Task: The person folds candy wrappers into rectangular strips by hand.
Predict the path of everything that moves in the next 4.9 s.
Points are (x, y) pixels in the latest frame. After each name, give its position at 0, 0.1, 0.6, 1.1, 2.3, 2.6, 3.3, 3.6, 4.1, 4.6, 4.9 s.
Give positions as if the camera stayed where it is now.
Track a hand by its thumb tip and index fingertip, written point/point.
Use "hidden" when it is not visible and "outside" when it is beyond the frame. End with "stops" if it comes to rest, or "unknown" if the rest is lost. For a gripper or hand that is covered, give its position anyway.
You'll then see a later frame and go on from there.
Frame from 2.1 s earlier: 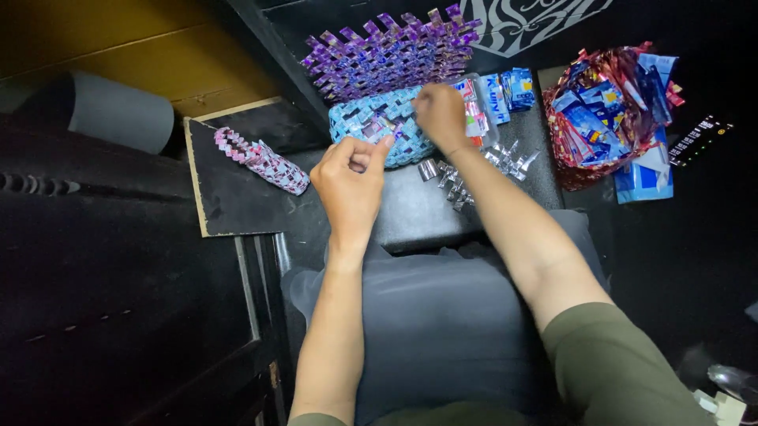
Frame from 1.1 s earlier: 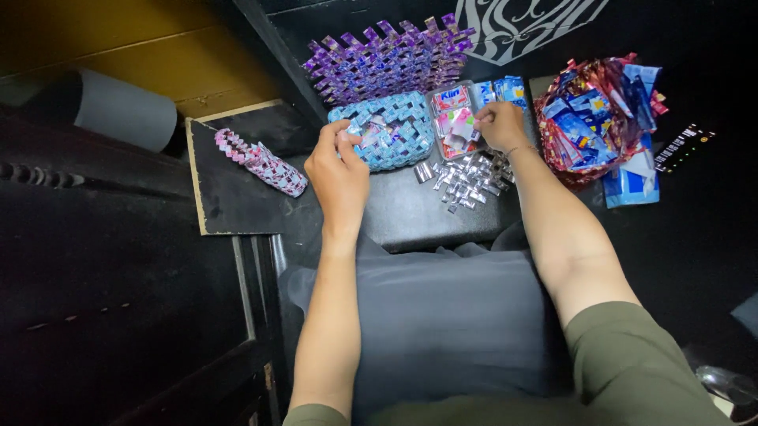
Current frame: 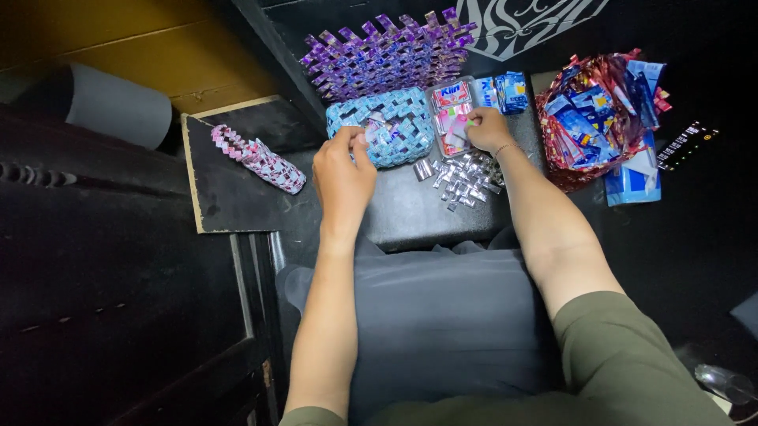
pink, green and white wrapper: (459, 125) (460, 128) (457, 126) (469, 280) (499, 244) (472, 241) (450, 219) (455, 223) (467, 234) (427, 201) (421, 211)
left hand: (358, 139)/(362, 136) (357, 137)/(361, 135) (376, 138)/(376, 133) (439, 148)/(429, 109) (436, 173)/(419, 142) (420, 172)/(411, 168) (399, 153)/(395, 157) (403, 151)/(396, 150) (442, 173)/(400, 141) (403, 154)/(372, 133) (381, 160)/(363, 142)
right hand: (466, 129)/(464, 118) (466, 125)/(459, 119) (464, 113)/(468, 91) (433, 105)/(451, 87) (426, 160)/(444, 162) (420, 161)/(434, 174) (431, 170)/(417, 138) (439, 154)/(420, 127) (430, 147)/(423, 123) (414, 144)/(421, 133) (418, 158)/(424, 155)

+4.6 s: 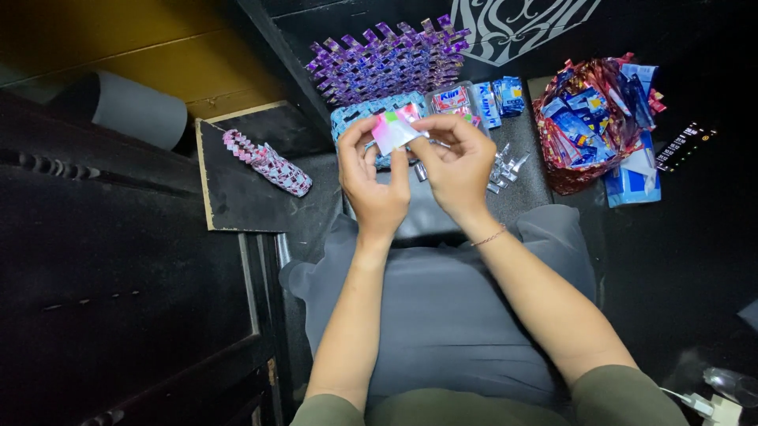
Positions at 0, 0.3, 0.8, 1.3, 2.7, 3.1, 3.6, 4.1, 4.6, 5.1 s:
pink, green and white wrapper: (396, 129) (397, 136) (398, 133) (400, 142) (417, 146) (412, 164) (406, 166) (409, 170) (410, 170) (414, 181)
left hand: (399, 142)/(371, 122) (379, 148)/(362, 131) (382, 145)/(365, 128) (385, 145)/(371, 124) (399, 153)/(408, 149) (394, 154)/(397, 171) (397, 150)/(396, 173) (400, 150)/(396, 179) (397, 147)/(395, 177) (409, 161)/(403, 185)
right hand: (411, 134)/(416, 124) (414, 147)/(419, 143) (408, 137)/(424, 112) (415, 137)/(417, 120) (418, 134)/(415, 124) (415, 162)/(412, 148) (412, 161)/(412, 162) (420, 163)/(421, 175) (417, 161)/(428, 172) (422, 166)/(432, 185)

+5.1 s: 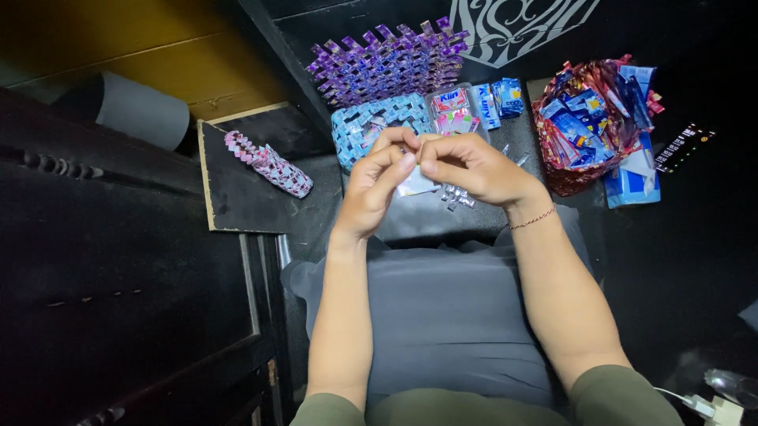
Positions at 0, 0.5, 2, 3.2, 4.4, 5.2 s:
pink, green and white wrapper: (415, 179) (418, 179) (413, 132) (405, 136) (404, 151) (421, 151)
left hand: (410, 158)/(404, 183) (417, 158)/(407, 181) (407, 139)/(406, 127) (384, 143)/(387, 144) (382, 156)/(378, 145) (428, 167)/(412, 156)
right hand: (422, 164)/(432, 183) (422, 169)/(436, 183) (409, 151)/(411, 142) (413, 135)/(418, 121) (417, 143)/(425, 136) (426, 141)/(429, 132)

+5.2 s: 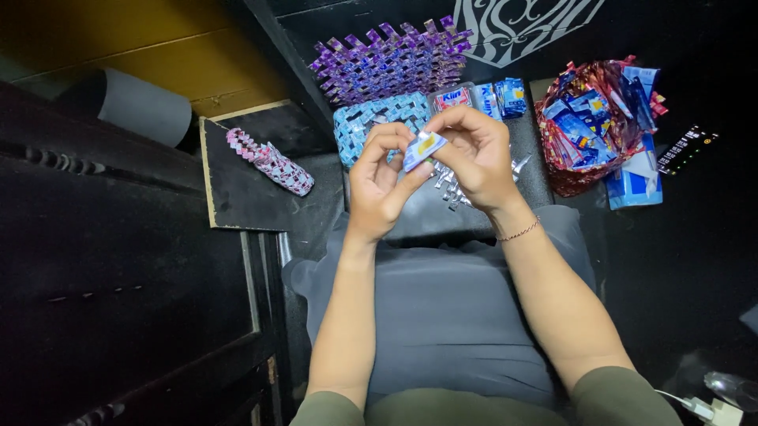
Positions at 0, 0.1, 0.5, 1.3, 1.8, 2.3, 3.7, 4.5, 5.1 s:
pink, green and white wrapper: (423, 149) (423, 147) (416, 145) (407, 135) (421, 132) (526, 134) hidden hidden hidden
pink, green and white wrapper: (465, 119) (465, 119) (465, 119) (465, 119) (465, 119) (465, 119) (448, 108) (417, 125) (427, 125)
left hand: (429, 165)/(413, 154) (432, 165)/(411, 151) (431, 159)/(404, 146) (397, 137)/(388, 117) (400, 136)/(394, 118) (387, 125)/(380, 157) (382, 112)/(378, 121) (414, 130)/(418, 125) (414, 130)/(409, 147)
right hand: (428, 139)/(430, 130) (427, 134)/(428, 119) (426, 137)/(425, 120) (420, 138)/(423, 133) (428, 132)/(431, 122) (536, 136)/(535, 130) (469, 120)/(467, 118) (426, 122)/(430, 93) (425, 124)/(425, 99)

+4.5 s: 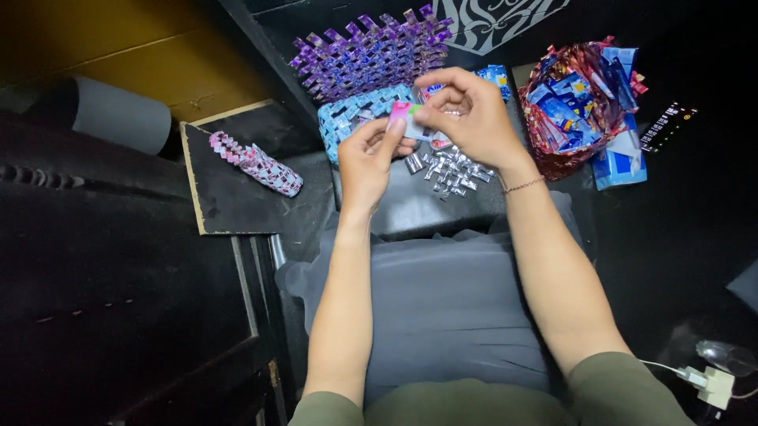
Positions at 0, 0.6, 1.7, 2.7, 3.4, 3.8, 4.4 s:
pink, green and white wrapper: (407, 120) (418, 118) (405, 129) (368, 129) (388, 133) (403, 126) (403, 132)
left hand: (402, 124)/(406, 119) (403, 124)/(399, 142) (386, 123)/(394, 146) (346, 140)/(343, 111) (373, 140)/(365, 130) (379, 133)/(369, 120) (387, 134)/(382, 133)
right hand: (414, 115)/(416, 85) (413, 117)/(412, 92) (398, 122)/(399, 112) (424, 98)/(431, 87) (401, 139)/(385, 117) (407, 119)/(423, 99) (407, 128)/(417, 111)

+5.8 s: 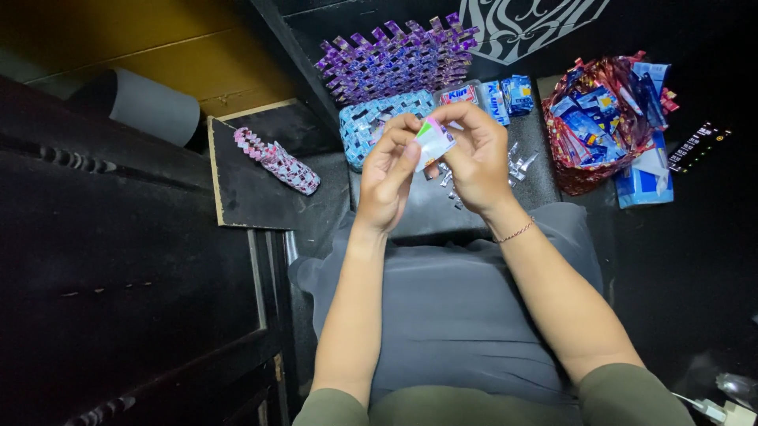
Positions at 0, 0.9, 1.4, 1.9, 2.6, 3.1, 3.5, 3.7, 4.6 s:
pink, green and white wrapper: (432, 142) (422, 156) (418, 165) (427, 167) (436, 178) (438, 166) (438, 168) (441, 171) (437, 176)
left hand: (417, 148)/(426, 153) (405, 147)/(402, 164) (411, 148)/(398, 169) (415, 155)/(420, 171) (429, 157)/(418, 182) (426, 159)/(430, 172) (430, 164)/(431, 168) (434, 176)/(441, 173) (430, 159)/(427, 178)
right hand: (433, 132)/(429, 123) (420, 162)/(418, 142) (425, 146)/(420, 166) (433, 152)/(435, 168) (438, 160)/(457, 180) (441, 153)/(449, 161) (442, 158)/(445, 161) (444, 164)/(445, 165) (437, 168)/(455, 177)

